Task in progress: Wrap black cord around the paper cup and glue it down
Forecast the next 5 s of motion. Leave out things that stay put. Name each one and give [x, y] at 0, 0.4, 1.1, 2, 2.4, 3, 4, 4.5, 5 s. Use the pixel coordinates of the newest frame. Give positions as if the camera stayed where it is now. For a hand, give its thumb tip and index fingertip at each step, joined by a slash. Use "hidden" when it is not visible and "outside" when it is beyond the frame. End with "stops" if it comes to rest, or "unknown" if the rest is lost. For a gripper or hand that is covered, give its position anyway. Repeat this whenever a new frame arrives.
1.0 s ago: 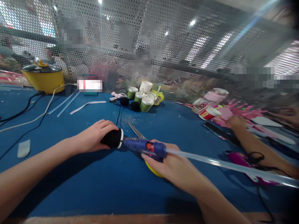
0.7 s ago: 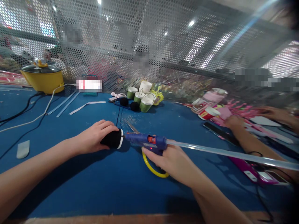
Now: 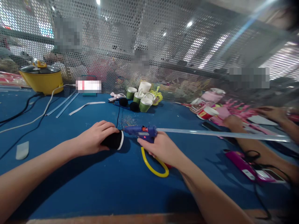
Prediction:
paper cup wrapped in black cord: [113, 140] [112, 139] [117, 144] [119, 148] [119, 146] [120, 143] [119, 144] [120, 151] [118, 150]
blue hot glue gun: [143, 133] [150, 119] [156, 129] [156, 129] [156, 129] [156, 129] [156, 129] [156, 129] [151, 126]
black cord strand: [118, 116] [118, 116] [120, 117] [130, 123] [129, 122] [125, 120] [126, 122] [121, 121] [122, 122]
left hand: [109, 146]/[118, 133] [109, 147]/[119, 132] [113, 152]/[123, 139] [118, 159]/[126, 140] [119, 155]/[129, 139] [118, 150]/[127, 138] [120, 156]/[125, 132] [119, 162]/[129, 139] [116, 159]/[125, 141]
right hand: [138, 139]/[149, 149] [146, 125]/[149, 129] [116, 123]/[117, 131] [126, 122]/[129, 128] [123, 125]/[128, 130] [125, 121]/[127, 128] [130, 124]/[127, 128] [122, 118]/[116, 131] [156, 127]/[156, 127]

